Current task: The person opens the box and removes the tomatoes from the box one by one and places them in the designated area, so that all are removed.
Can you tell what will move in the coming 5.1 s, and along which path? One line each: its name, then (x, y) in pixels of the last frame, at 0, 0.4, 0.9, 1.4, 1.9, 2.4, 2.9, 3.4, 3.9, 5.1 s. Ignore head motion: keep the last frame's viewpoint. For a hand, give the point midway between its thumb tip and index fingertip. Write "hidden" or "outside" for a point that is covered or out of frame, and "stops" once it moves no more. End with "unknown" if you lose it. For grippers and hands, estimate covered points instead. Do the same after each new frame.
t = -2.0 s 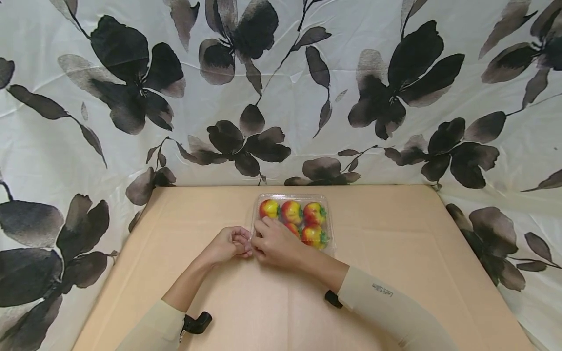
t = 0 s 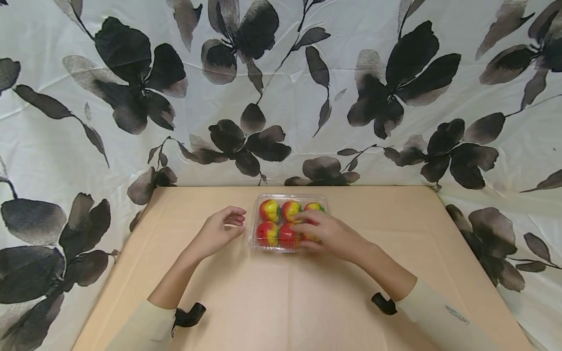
left hand: (243, 222) (256, 220) (285, 230) (308, 244) (323, 254) (327, 256) (329, 257) (331, 255) (328, 251) (328, 247)
right hand: (294, 243) (312, 239) (331, 236) (339, 240) (334, 250) (332, 255) stops

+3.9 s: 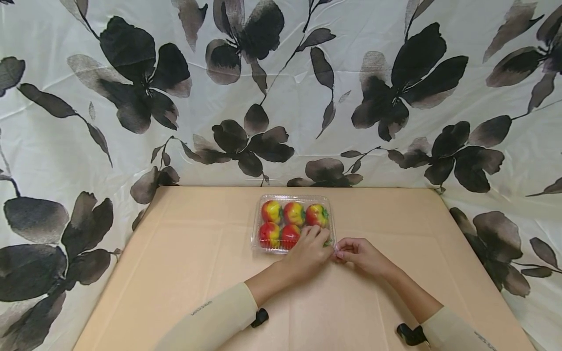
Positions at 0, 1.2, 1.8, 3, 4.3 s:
left hand: (331, 252) (331, 248) (331, 248) (327, 216) (277, 161)

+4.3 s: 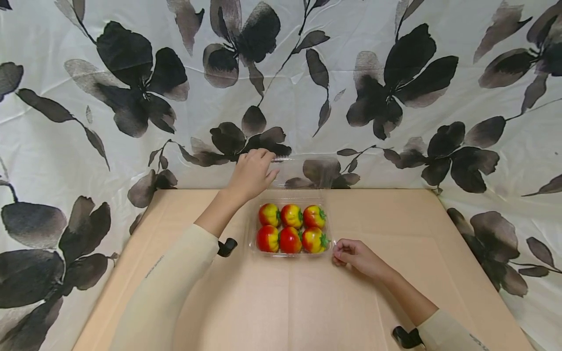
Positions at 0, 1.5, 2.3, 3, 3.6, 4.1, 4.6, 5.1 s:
left hand: (275, 163) (259, 156) (253, 192) (246, 223) (251, 236) stops
right hand: (333, 257) (337, 250) (336, 231) (318, 236) (311, 242) (308, 243) (303, 244) (304, 245)

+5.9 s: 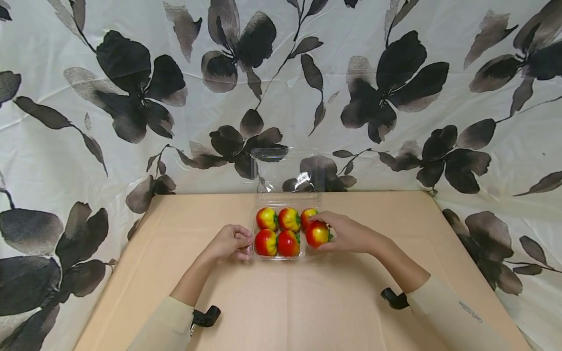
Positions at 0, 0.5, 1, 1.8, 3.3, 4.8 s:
red-yellow tomato: (318, 234) (328, 226) (341, 218) (346, 202) (342, 197) (341, 197)
right hand: (311, 236) (323, 229) (334, 220) (342, 202) (341, 193) (340, 194)

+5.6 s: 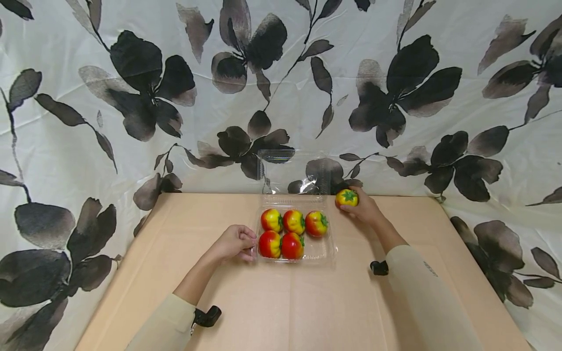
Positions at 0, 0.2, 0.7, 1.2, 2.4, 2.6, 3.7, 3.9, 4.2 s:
right hand: (346, 196) (347, 197) (352, 196) (351, 202) (317, 225) (314, 227) stops

